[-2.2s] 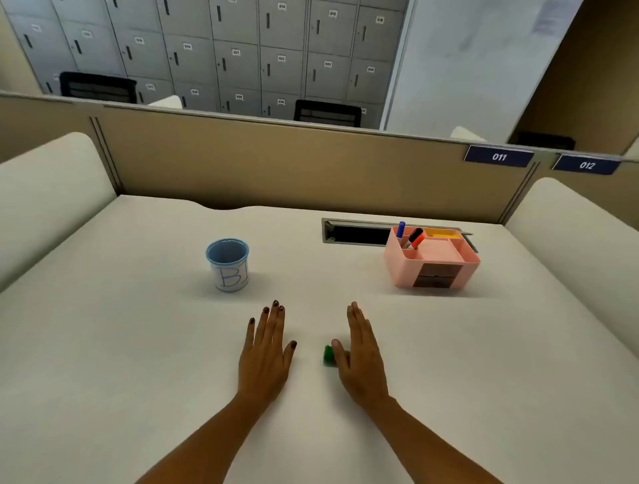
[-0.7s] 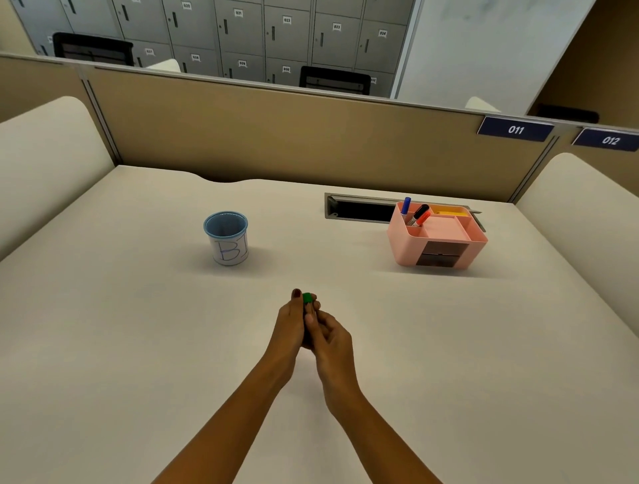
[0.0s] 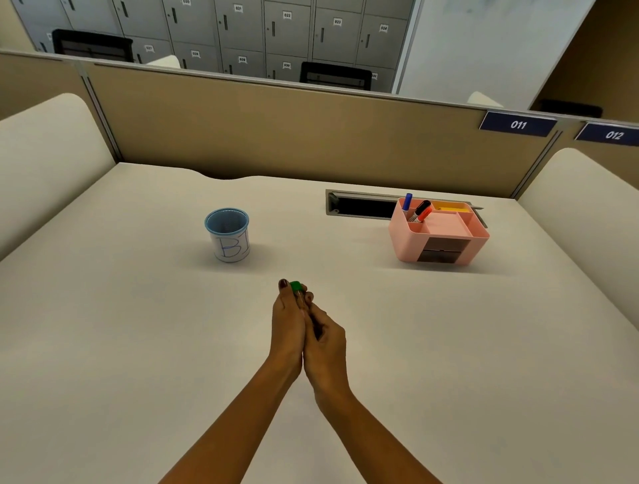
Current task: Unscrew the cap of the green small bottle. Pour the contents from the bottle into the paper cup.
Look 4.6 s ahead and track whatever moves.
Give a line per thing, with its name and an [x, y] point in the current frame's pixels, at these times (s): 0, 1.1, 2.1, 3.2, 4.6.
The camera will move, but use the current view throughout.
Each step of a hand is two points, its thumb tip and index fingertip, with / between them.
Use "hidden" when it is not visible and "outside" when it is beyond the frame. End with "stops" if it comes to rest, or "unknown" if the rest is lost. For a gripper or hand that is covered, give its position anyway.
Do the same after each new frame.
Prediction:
green bottle cap: [296, 286] [293, 261] [310, 242] [317, 235] [302, 340]
small clear bottle: hidden [307, 286] [317, 266] [325, 264] [320, 269]
left hand: [287, 282]/[310, 286] [283, 260]/[310, 259] [301, 244]/[315, 236] [303, 230]/[329, 228] [274, 321]/[278, 304]
right hand: [301, 315]/[300, 299] [300, 299]/[308, 280] [308, 280]/[318, 260] [316, 272]/[327, 244] [320, 279]/[316, 269]

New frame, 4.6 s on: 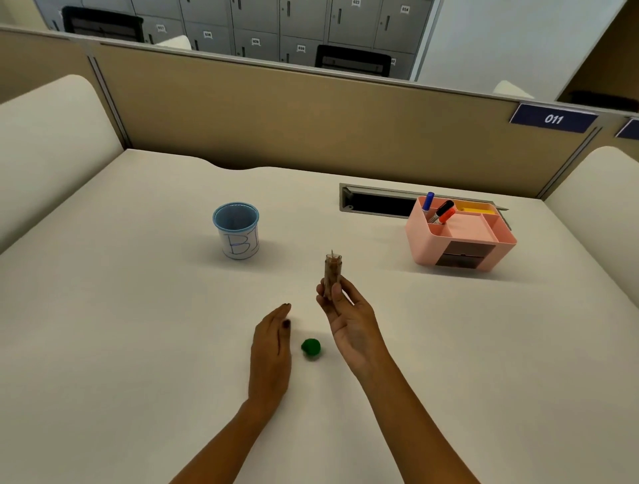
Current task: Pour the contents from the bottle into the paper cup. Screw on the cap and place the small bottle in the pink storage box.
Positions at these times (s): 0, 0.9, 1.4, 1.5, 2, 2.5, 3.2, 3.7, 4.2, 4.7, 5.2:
green bottle cap: [312, 347] [312, 347] [312, 347] [312, 347] [312, 347] [312, 347] [312, 347] [309, 347] [295, 313] stops
small clear bottle: [332, 274] [256, 206] [241, 205] [240, 208] [239, 206] [249, 195] [315, 243] [344, 280] [329, 315] [315, 322] [311, 320]
left hand: [282, 326]/[286, 307] [249, 245]/[208, 233] [247, 241]/[217, 228] [247, 242]/[218, 229] [246, 240]/[220, 231] [247, 243]/[218, 228] [265, 288]/[253, 280] [319, 357]/[323, 335] [287, 308]/[294, 302] stops
right hand: [333, 285]/[329, 274] [260, 208]/[273, 201] [244, 201]/[247, 181] [243, 203]/[250, 178] [241, 205]/[245, 186] [255, 194]/[273, 179] [320, 251]/[323, 245] [349, 290]/[351, 282] [334, 324]/[340, 314] [319, 329]/[329, 317] [318, 323]/[325, 319]

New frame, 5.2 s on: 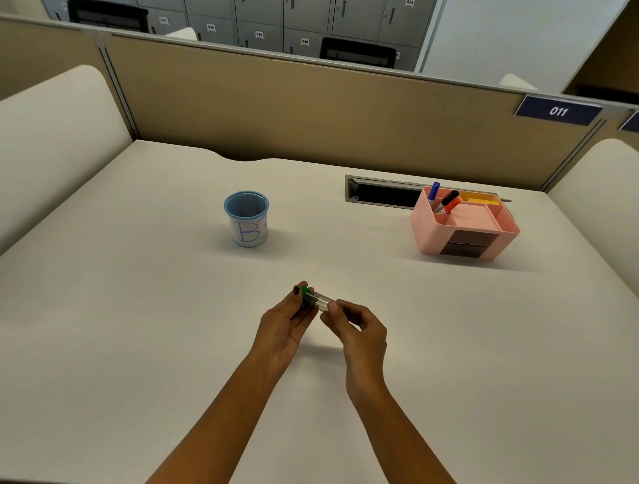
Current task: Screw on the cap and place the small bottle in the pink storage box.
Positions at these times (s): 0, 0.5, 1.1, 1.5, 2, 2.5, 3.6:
green bottle cap: [305, 294] [301, 298] [312, 293] [314, 291] [324, 282] [390, 258] [485, 198]
small clear bottle: [323, 302] [315, 308] [308, 314] [311, 310] [334, 295] [394, 274] [490, 212]
left hand: [299, 293]/[309, 287] [295, 296]/[311, 296] [306, 290]/[319, 293] [308, 290]/[321, 293] [319, 287]/[321, 278] [355, 269]/[343, 256] [370, 290]/[355, 266]
right hand: [331, 305]/[337, 301] [302, 315]/[319, 301] [285, 335]/[311, 285] [289, 331]/[313, 283] [336, 303]/[340, 293] [395, 283]/[404, 272] [492, 212]/[503, 208]

